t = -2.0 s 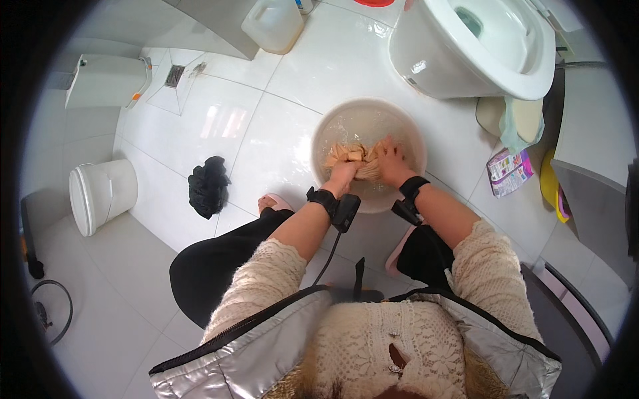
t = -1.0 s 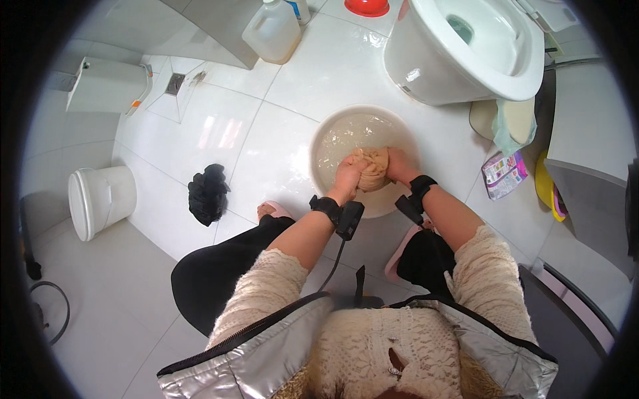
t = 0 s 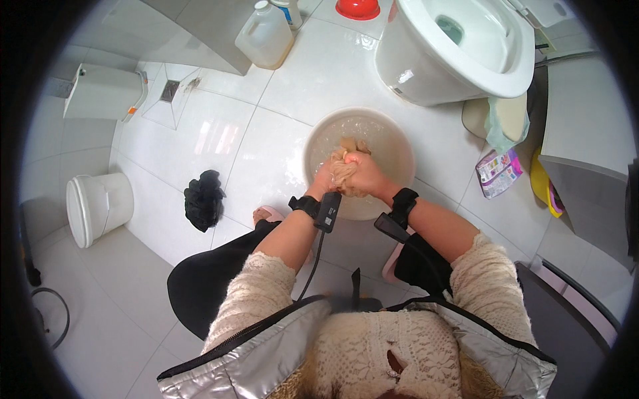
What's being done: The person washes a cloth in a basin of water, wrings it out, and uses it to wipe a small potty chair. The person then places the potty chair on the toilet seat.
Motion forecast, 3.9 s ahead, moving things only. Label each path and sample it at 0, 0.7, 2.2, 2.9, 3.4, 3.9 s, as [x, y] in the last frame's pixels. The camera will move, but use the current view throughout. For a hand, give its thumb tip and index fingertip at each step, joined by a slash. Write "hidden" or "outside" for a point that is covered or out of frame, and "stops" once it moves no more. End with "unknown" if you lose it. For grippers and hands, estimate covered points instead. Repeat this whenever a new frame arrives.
tan cloth garment: [346, 163] [347, 156] [399, 228] [424, 205] [374, 187] [370, 184]
left hand: [359, 162]/[356, 158] [366, 177]/[354, 154] [440, 172]/[441, 115] unknown
right hand: [341, 175]/[349, 171] [375, 157]/[366, 157] [428, 231]/[426, 138] [390, 170]/[385, 147] [392, 198]/[385, 186] [411, 228]/[392, 206]

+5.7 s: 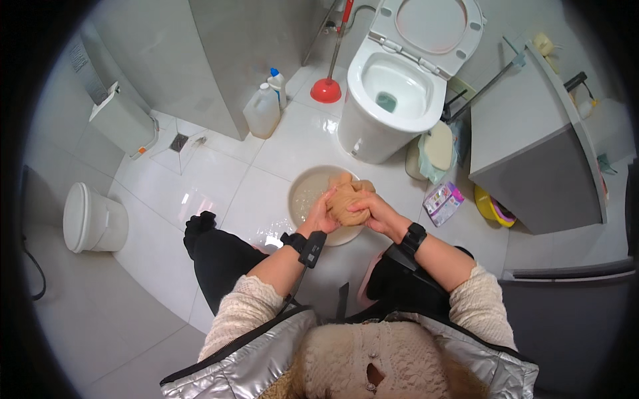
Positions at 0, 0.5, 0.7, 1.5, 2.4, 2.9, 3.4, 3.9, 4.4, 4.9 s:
tan cloth garment: [347, 199] [344, 196] [333, 196] [335, 184] [329, 191] [336, 189] [342, 205] [343, 203] [338, 201] [345, 197]
left hand: [333, 187]/[349, 188] [328, 187]/[343, 185] [323, 187]/[335, 184] [332, 177]/[337, 175] [324, 179]/[332, 181] [334, 180]/[338, 177] [349, 193]/[350, 189] [348, 201]/[344, 188] [346, 209]/[341, 189] [343, 178]/[336, 172]
right hand: [349, 206]/[342, 195] [350, 200]/[344, 196] [353, 205]/[351, 181] [343, 218]/[343, 212] [337, 222]/[330, 223] [349, 214]/[339, 207] [332, 188]/[330, 175] [339, 177]/[338, 171] [343, 218]/[338, 184] [343, 208]/[347, 178]

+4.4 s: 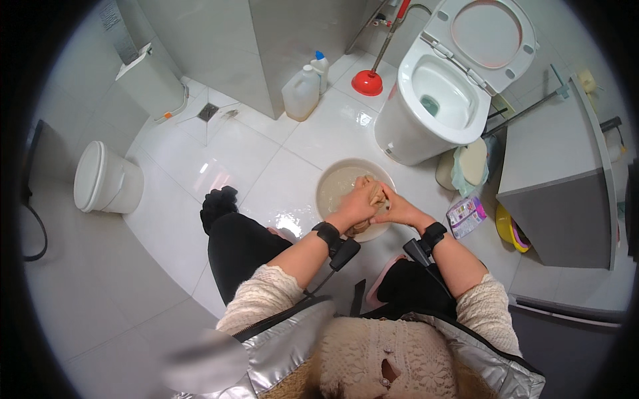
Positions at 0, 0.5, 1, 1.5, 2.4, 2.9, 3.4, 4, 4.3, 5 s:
tan cloth garment: [371, 199] [379, 196] [373, 185] [351, 184] [366, 173] [368, 181] [366, 191] [381, 210] [377, 216] [367, 206]
left hand: [377, 208]/[376, 187] [381, 177]/[373, 169] [359, 163]/[382, 177] [350, 171]/[360, 171] [368, 172]/[369, 160] [363, 175]/[370, 171] [361, 181]/[378, 184] [382, 192]/[397, 202] [388, 203]/[386, 202] [376, 202]/[362, 191]
right hand: [374, 218]/[373, 182] [375, 207]/[383, 177] [370, 205]/[378, 180] [376, 211]/[365, 181] [367, 210]/[369, 201] [371, 214]/[376, 208] [365, 225]/[371, 222] [385, 190]/[378, 168] [370, 188]/[369, 181] [369, 193]/[369, 176]

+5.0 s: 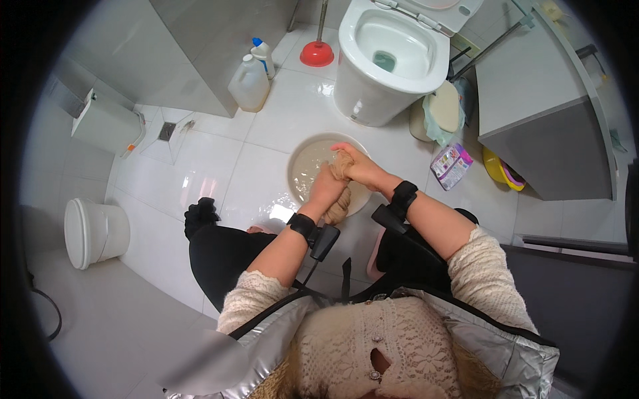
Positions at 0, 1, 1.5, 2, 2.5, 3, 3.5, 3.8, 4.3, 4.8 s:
tan cloth garment: [339, 182] [332, 160] [143, 208] [191, 225] stops
left hand: [347, 175]/[331, 167] [343, 160]/[316, 138] [139, 183]/[130, 179] [189, 215]/[171, 214] [193, 196]/[189, 194] [387, 55]/[399, 59] [499, 158]/[499, 161] [495, 156]/[495, 159] [490, 146]/[489, 150] [484, 163]/[482, 167]
right hand: [337, 169]/[333, 150] [356, 124]/[354, 124] [368, 129]/[368, 125] [392, 153]/[397, 149] [495, 174]/[498, 168] [570, 272]/[572, 259] unknown

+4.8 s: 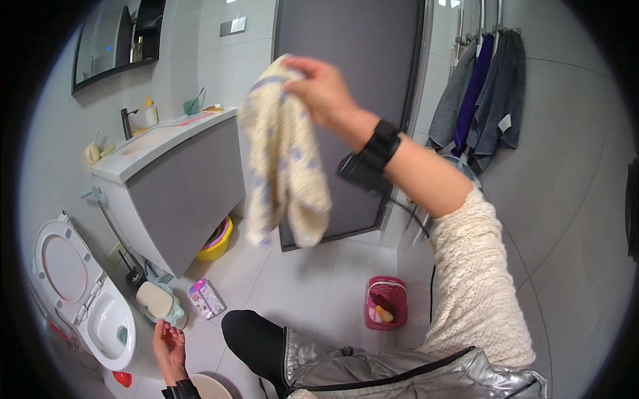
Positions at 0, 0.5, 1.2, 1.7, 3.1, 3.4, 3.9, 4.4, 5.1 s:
cream towel with blue pattern: [283, 155] [161, 316] [204, 389] outside outside outside outside outside outside
left hand: [159, 320]/[161, 322] [169, 335]/[180, 324] [189, 394]/[189, 389] outside outside outside outside outside outside
right hand: [285, 84]/[283, 64] [140, 288]/[127, 266] [193, 379]/[181, 375] [222, 397]/outside outside outside outside outside outside

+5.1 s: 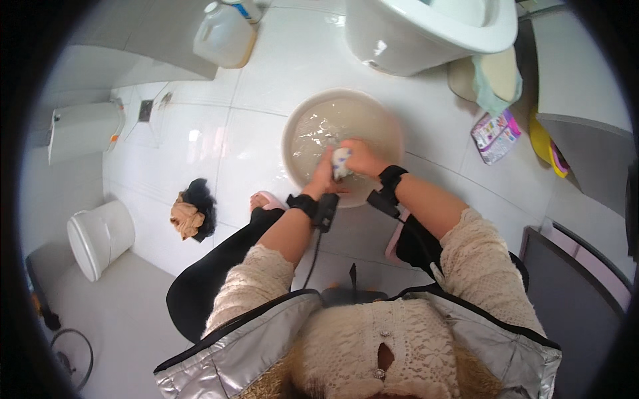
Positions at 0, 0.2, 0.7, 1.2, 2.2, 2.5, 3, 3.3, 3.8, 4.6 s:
cream towel with blue pattern: [341, 163] [325, 167] [346, 157] [337, 170] [349, 159] [340, 161] [332, 167] [343, 165] [350, 154] [329, 167]
left hand: [328, 146]/[341, 156] [321, 137]/[337, 143] [342, 160]/[340, 159] [325, 149]/[328, 152] [332, 150]/[328, 151] [338, 155]/[320, 148] [322, 140]/[337, 147] [333, 150]/[341, 150] [340, 149]/[338, 148] [326, 158]/[326, 154]
right hand: [343, 162]/[339, 153] [325, 167]/[322, 159] [366, 152]/[359, 142] [332, 169]/[330, 153] [370, 149]/[363, 125] [358, 176]/[352, 158] [333, 172]/[329, 165] [344, 159]/[344, 151] [367, 157]/[365, 136] [328, 168]/[328, 147]

